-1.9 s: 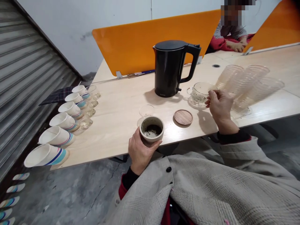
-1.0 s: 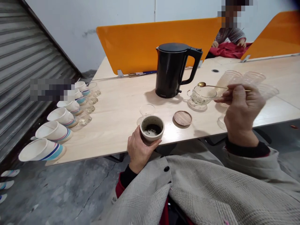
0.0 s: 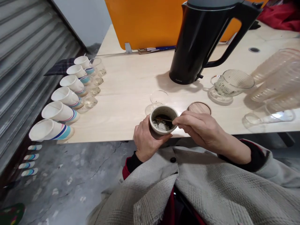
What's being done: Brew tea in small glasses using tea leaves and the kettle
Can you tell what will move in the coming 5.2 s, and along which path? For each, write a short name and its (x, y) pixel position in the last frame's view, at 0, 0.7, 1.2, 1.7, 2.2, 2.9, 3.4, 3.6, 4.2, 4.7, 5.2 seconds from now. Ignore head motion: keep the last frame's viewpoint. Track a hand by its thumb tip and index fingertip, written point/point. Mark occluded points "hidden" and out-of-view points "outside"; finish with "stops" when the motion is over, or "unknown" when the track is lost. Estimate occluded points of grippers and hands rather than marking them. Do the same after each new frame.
long gold spoon: (171, 121) (169, 116) (170, 117) (172, 113) (169, 122) (184, 101) (171, 100) (177, 95) (258, 73) (244, 87) (243, 90)
right hand: (181, 125)/(173, 127) (177, 120)/(172, 122) (180, 121)/(174, 126) (183, 119)/(177, 123) (179, 127)/(173, 133) (204, 92)/(201, 95) (183, 105)/(176, 105) (192, 98)/(184, 97) (276, 77)/(274, 77) (246, 87)/(252, 83) (186, 116)/(191, 100)

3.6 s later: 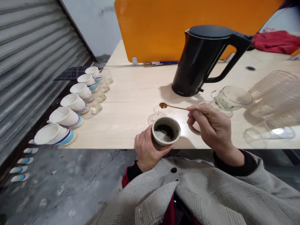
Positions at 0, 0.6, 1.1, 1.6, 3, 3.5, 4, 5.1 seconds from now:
long gold spoon: (180, 108) (255, 93) (244, 103) (242, 106) (242, 106) (242, 106) hidden hidden
beige ceramic tea canister: (165, 133) (163, 133) (163, 133) (166, 136) (187, 128) (165, 86) (158, 89) (159, 88)
round wooden lid: (195, 128) (195, 128) (195, 128) (198, 123) (194, 126) (166, 77) (157, 80) (160, 80)
left hand: (173, 144)/(153, 125) (172, 142)/(152, 124) (172, 142)/(152, 124) (175, 147)/(156, 127) (166, 144)/(154, 125) (148, 130)/(144, 123) (148, 130)/(144, 124) (153, 128)/(151, 120)
right hand: (194, 111)/(187, 110) (273, 96)/(270, 97) (245, 103)/(251, 100) (188, 127)/(193, 112) (182, 132)/(181, 109) (159, 83)/(161, 67) (152, 87)/(152, 76) (234, 74)/(242, 61)

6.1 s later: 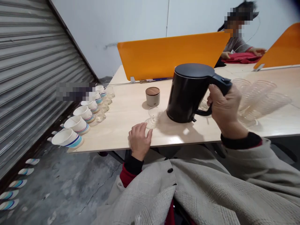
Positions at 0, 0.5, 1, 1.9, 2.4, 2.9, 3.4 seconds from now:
black electric kettle: (188, 93) (195, 111) (195, 115) (189, 115) (189, 114) stops
left hand: (151, 129)/(148, 124) (184, 135)/(174, 116) (192, 136)/(183, 125) (187, 131)/(182, 125) (188, 129)/(183, 122) stops
right hand: (210, 84)/(215, 89) (227, 93)/(234, 102) unknown

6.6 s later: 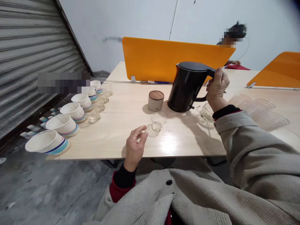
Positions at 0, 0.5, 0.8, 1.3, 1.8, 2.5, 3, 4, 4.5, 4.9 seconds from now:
left hand: (147, 132)/(146, 127) (147, 133)/(147, 128) (147, 134)/(147, 129) (147, 131)/(143, 121) (152, 134)/(152, 120) (148, 135)/(150, 123) (148, 135)/(146, 125) unknown

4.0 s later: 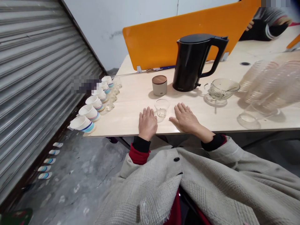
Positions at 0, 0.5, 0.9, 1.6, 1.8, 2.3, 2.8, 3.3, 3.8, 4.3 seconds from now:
long gold spoon: (227, 91) (227, 91) (227, 91) (227, 91) (227, 91) (232, 90) (234, 81) (167, 104) (164, 107) (166, 103)
right hand: (169, 118)/(175, 107) (170, 117)/(175, 107) (170, 118)/(175, 107) (170, 117)/(175, 107) (170, 117)/(175, 107) (223, 90)/(246, 75) (240, 81)/(232, 82) (164, 100)/(169, 104) (163, 103)/(167, 108) (167, 99)/(169, 104)

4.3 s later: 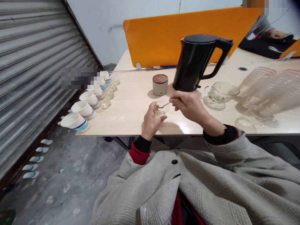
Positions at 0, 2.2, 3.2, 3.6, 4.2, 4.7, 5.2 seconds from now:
long gold spoon: (168, 104) hidden (229, 93) stops
left hand: (169, 116)/(157, 102) (166, 117)/(155, 101) (171, 118)/(158, 100) (153, 116)/(149, 107) (155, 118)/(154, 110) stops

